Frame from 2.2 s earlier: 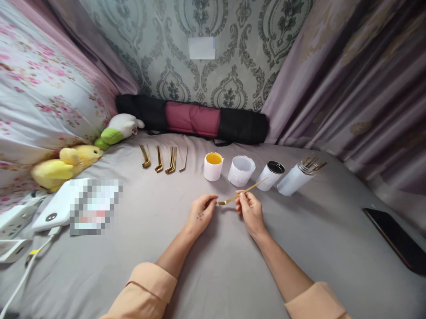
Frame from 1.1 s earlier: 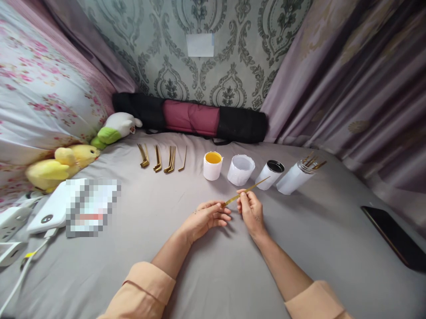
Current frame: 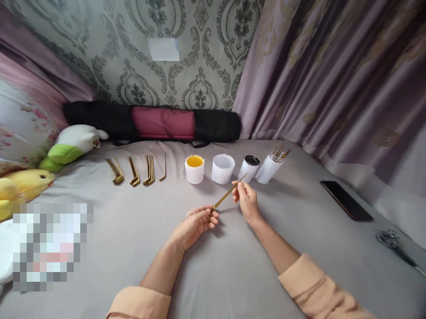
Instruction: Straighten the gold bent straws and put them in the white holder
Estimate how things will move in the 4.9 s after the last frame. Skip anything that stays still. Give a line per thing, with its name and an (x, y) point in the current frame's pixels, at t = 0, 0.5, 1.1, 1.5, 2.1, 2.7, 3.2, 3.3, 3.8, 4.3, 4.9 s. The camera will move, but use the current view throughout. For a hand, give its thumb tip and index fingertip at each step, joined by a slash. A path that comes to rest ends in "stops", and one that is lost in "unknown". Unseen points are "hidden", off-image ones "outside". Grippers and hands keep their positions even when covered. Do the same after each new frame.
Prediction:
gold straw: (229, 192) (230, 193) (231, 192) (232, 193) (259, 180) (310, 139) (307, 136) (306, 136) (297, 141) (291, 145) (287, 149)
right hand: (241, 184)/(234, 184) (250, 177)/(243, 178) (253, 175)/(248, 178) (255, 176)/(249, 179) (286, 161)/(280, 165) (352, 112)/(341, 120) unknown

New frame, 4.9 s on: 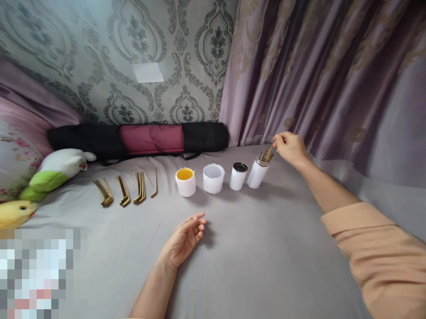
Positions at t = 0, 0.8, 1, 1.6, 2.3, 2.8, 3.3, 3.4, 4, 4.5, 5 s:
right hand: (277, 137)/(273, 140) (274, 144)/(270, 145) (272, 146)/(269, 147) (269, 149)/(268, 149) (269, 150)/(269, 151) unknown

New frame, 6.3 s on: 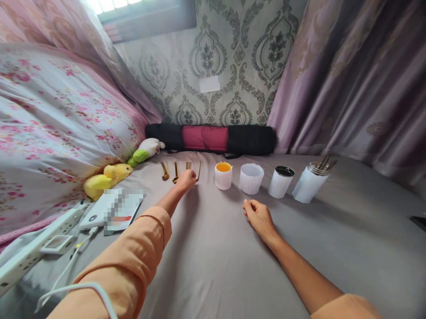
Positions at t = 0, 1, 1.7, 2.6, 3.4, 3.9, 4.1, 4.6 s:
gold straw: (199, 173) (200, 172) (200, 172) (203, 174) (208, 185) (205, 185) (210, 186) (213, 184)
left hand: (194, 179)/(197, 178) (197, 180)/(198, 179) (195, 181)/(199, 180) (204, 180)/(204, 178) (215, 191)/(215, 188) (217, 193)/(219, 192) (219, 195)/(222, 193) (222, 198)/(227, 195)

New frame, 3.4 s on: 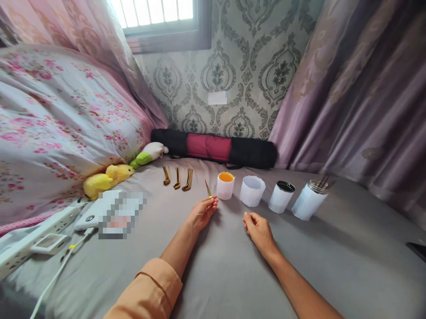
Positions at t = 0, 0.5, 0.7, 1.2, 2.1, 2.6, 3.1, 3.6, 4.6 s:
gold straw: (210, 193) (208, 194) (212, 195) (215, 193) (233, 190) (245, 199) (250, 207) (249, 210) (253, 209)
left hand: (216, 201)/(216, 197) (219, 202)/(221, 201) (221, 204)/(223, 203) (224, 208)/(228, 205) (230, 216)/(235, 215) (231, 222)/(239, 217) (233, 225)/(242, 220) (233, 227)/(242, 223) (234, 224)/(239, 226)
right hand: (245, 214)/(243, 223) (244, 214)/(242, 222) (243, 213)/(242, 220) (243, 214)/(241, 218) (247, 211)/(243, 215) (248, 214)/(246, 210) stops

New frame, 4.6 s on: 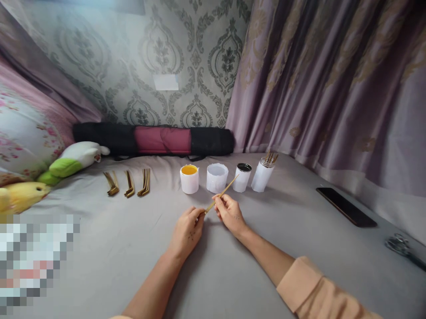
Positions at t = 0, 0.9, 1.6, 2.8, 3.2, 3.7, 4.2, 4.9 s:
gold straw: (220, 195) (225, 193) (225, 197) (243, 189) (278, 158) (293, 143) (286, 143) (282, 148)
left hand: (204, 215)/(209, 215) (204, 210)/(207, 208) (203, 210)/(207, 210) (198, 209)/(201, 207) stops
right hand: (217, 198)/(213, 199) (222, 196)/(217, 197) (235, 189)/(228, 191) (268, 173)/(265, 176) (316, 136)/(311, 141) (327, 112)/(317, 120) (315, 114)/(306, 121) (303, 122)/(297, 128)

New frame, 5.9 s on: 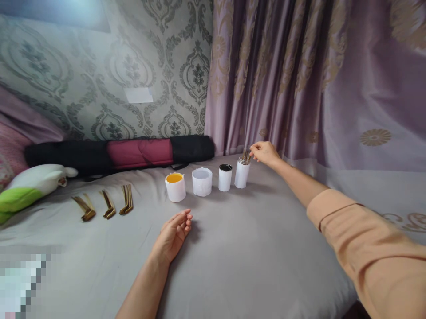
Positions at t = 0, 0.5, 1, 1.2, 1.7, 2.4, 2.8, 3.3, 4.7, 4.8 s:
right hand: (251, 148)/(249, 151) (252, 151)/(251, 153) (259, 151)/(256, 154) (260, 152)/(257, 156) (258, 162)/(256, 159) (254, 162)/(253, 159) (245, 156)/(251, 155) (248, 155)/(248, 154) stops

